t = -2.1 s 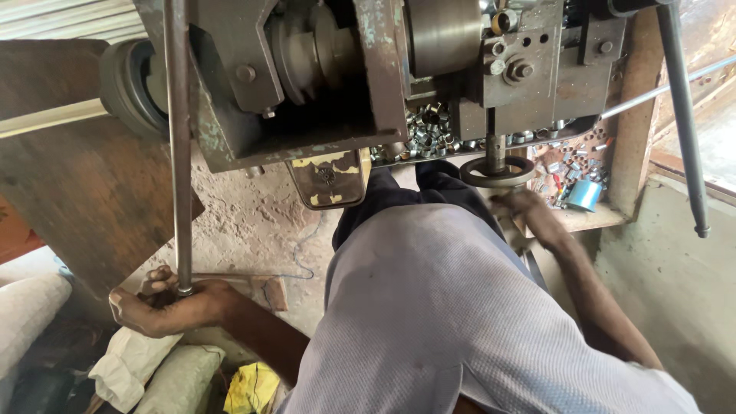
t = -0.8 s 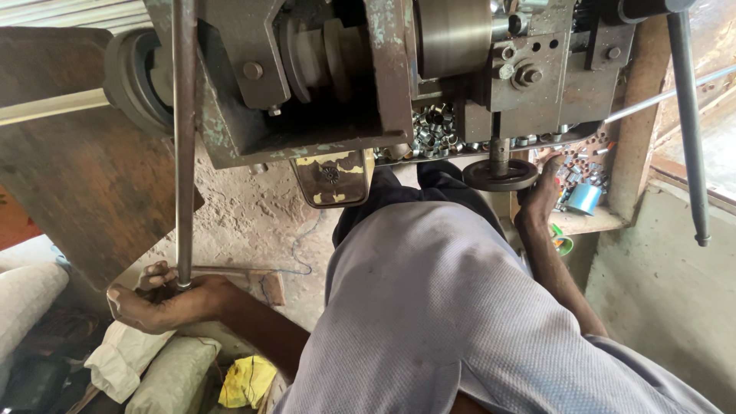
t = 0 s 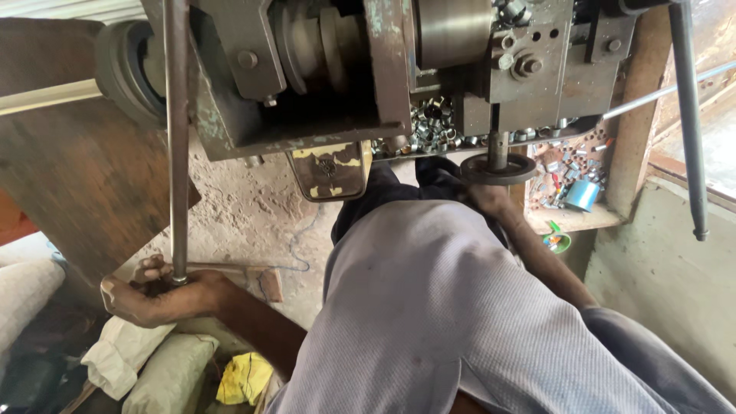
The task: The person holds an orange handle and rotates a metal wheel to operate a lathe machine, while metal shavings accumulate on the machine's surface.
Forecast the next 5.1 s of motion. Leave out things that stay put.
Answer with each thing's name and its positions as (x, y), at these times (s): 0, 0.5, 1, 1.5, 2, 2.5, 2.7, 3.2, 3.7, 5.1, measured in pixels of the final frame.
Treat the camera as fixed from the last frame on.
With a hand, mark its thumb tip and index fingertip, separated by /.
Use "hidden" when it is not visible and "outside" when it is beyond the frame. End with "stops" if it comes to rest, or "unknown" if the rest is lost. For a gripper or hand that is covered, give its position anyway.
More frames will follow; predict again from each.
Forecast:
left hand: (106, 284)/(113, 272) (168, 283)/(142, 285) (107, 293)/(114, 276) (109, 292)/(116, 275) (108, 295)/(116, 277) (110, 292)/(116, 273) (108, 294)/(113, 272) (104, 289)/(112, 272) (105, 291)/(113, 276) (116, 291)/(119, 275)
right hand: (461, 183)/(462, 181) (484, 174)/(474, 169) (523, 180)/(516, 170) (563, 162)/(519, 166) (557, 153)/(510, 160) (493, 170)/(484, 172) (501, 195)/(483, 198) (454, 185)/(458, 194) (501, 179)/(490, 192) (496, 197)/(481, 199)

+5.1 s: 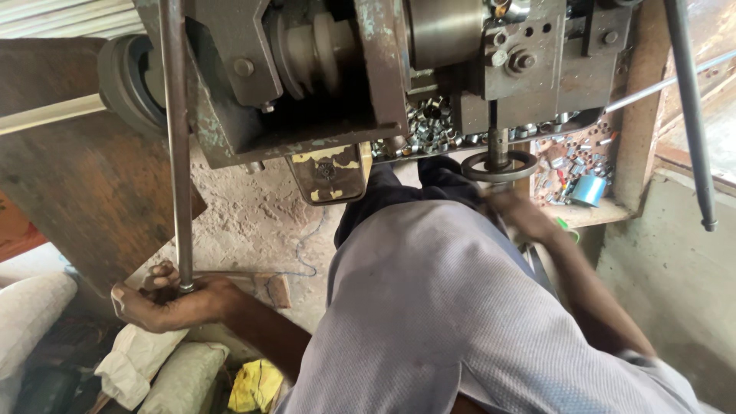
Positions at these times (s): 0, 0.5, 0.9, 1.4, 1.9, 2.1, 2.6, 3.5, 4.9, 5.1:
long steel lever: (179, 140) (184, 141) (178, 141) (182, 142) (183, 143) (178, 141) (192, 143) (180, 141) (194, 138) (191, 137)
left hand: (123, 296)/(125, 280) (113, 288)/(119, 275) (110, 296)/(120, 281) (114, 297)/(122, 277) (125, 303)/(125, 279) (122, 297)/(118, 279) (162, 283)/(135, 285) (118, 293)/(127, 280) (131, 306)/(131, 282) (121, 300)/(132, 282)
right hand: (499, 194)/(483, 197) (463, 188)/(466, 193) (468, 192)/(472, 192) (567, 153)/(521, 164) (498, 175)/(488, 190) (478, 171)/(475, 165) (492, 168)/(473, 166) (476, 184)/(474, 188) (469, 178)/(463, 173) (491, 195)/(488, 189)

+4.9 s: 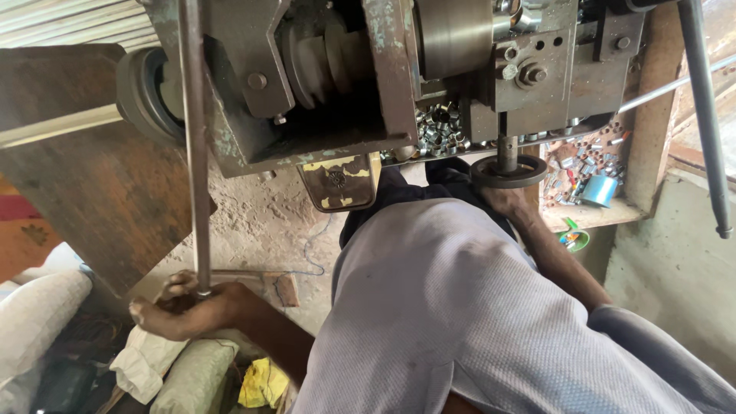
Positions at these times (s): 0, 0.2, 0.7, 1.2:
left hand: (138, 315)/(137, 292) (128, 309)/(139, 292) (153, 309)/(132, 299) (135, 310)/(142, 294)
right hand: (472, 180)/(466, 175) (495, 197)/(492, 191) (528, 172)/(508, 185) (574, 154)/(525, 162)

